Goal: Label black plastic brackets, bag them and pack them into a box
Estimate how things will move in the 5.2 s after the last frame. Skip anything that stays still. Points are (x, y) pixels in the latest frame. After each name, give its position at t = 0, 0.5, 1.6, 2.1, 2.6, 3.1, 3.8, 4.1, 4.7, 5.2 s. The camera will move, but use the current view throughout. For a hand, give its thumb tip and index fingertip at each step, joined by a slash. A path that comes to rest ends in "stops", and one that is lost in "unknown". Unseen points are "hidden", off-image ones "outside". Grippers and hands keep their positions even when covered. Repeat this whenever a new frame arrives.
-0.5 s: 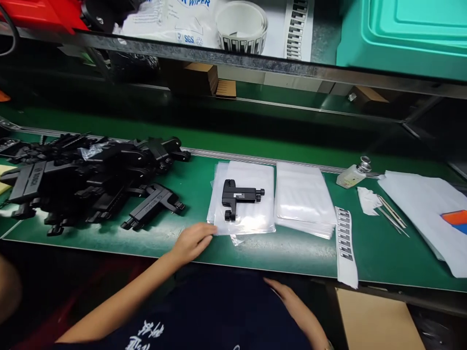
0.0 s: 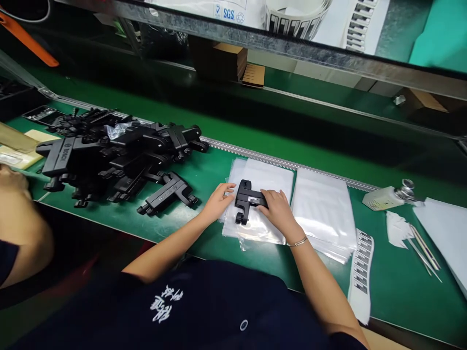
black plastic bracket with white label: (250, 198) (261, 206) (264, 215) (297, 211) (285, 214) (269, 219) (292, 220) (266, 219) (254, 198) (259, 171)
left hand: (232, 195)/(235, 188) (257, 195)/(255, 190) (261, 193)/(263, 196) (245, 229)/(254, 222) (250, 219)/(254, 211) (269, 222)/(263, 185) (257, 234)/(262, 219) (262, 212)/(263, 202) (245, 186)/(252, 193) (251, 158)/(265, 160)
right hand: (257, 206)/(259, 192) (287, 218)/(293, 197) (277, 232)/(282, 211) (304, 227)/(316, 219) (291, 231)/(304, 220) (274, 234)/(285, 220) (299, 236)/(315, 224) (275, 238)/(286, 222) (287, 222)/(297, 200) (265, 174)/(272, 159)

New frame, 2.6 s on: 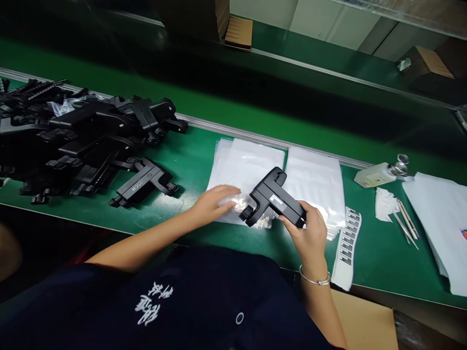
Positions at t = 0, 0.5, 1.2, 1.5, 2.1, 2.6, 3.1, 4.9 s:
black plastic bracket with white label: (274, 197) (256, 205) (280, 203) (251, 204) (241, 182) (242, 151) (252, 119) (264, 76)
left hand: (236, 204)/(242, 196) (256, 207)/(250, 167) (245, 219)/(251, 203) (247, 198)/(251, 186) (230, 168)/(239, 176) (236, 137)/(252, 138) (245, 112)/(262, 111) (248, 116)/(253, 117)
right hand: (280, 215)/(294, 202) (262, 219)/(273, 204) (288, 220)/(305, 207) (262, 224)/(274, 207) (275, 206)/(287, 183) (248, 154)/(255, 135) (249, 113)/(258, 103) (270, 49)/(266, 58)

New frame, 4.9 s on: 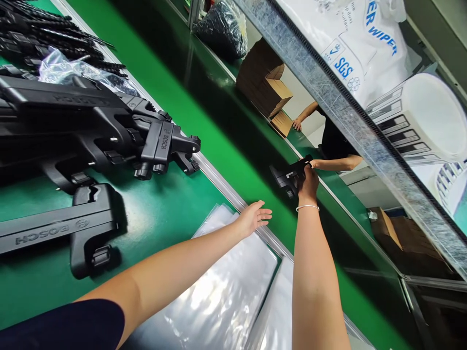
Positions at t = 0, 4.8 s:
right hand: (309, 166)/(299, 164) (247, 199)/(244, 207)

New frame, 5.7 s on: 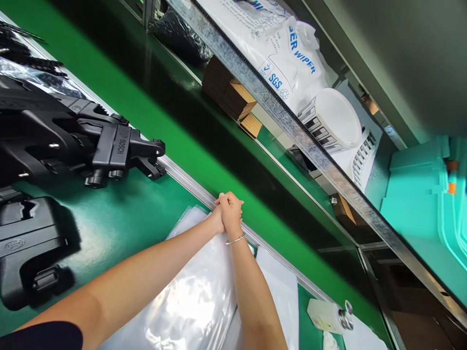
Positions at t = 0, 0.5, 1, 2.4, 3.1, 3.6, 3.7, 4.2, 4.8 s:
black plastic bracket with white label: hidden hidden hidden hidden hidden (278, 184) (278, 198) outside (191, 307)

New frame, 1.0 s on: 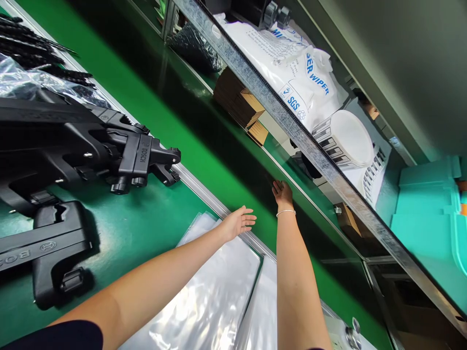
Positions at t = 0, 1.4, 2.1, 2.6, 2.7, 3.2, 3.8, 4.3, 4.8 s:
black plastic bracket with white label: hidden hidden hidden (286, 194) (287, 209) outside (203, 316) (184, 342) (180, 312)
left hand: (245, 206)/(253, 211) (245, 206)/(252, 211) (245, 208)/(253, 212) (244, 206)/(252, 211) (247, 207)/(255, 211) (312, 324)/(305, 309) (214, 275)/(229, 293) (210, 292)/(228, 304) (202, 274)/(219, 288)
right hand: (283, 182)/(282, 181) (278, 182)/(276, 181) (273, 186)/(286, 178) (282, 199)/(288, 188) (287, 219)/(296, 205) outside outside/(197, 339) outside/(224, 347) outside/(246, 334)

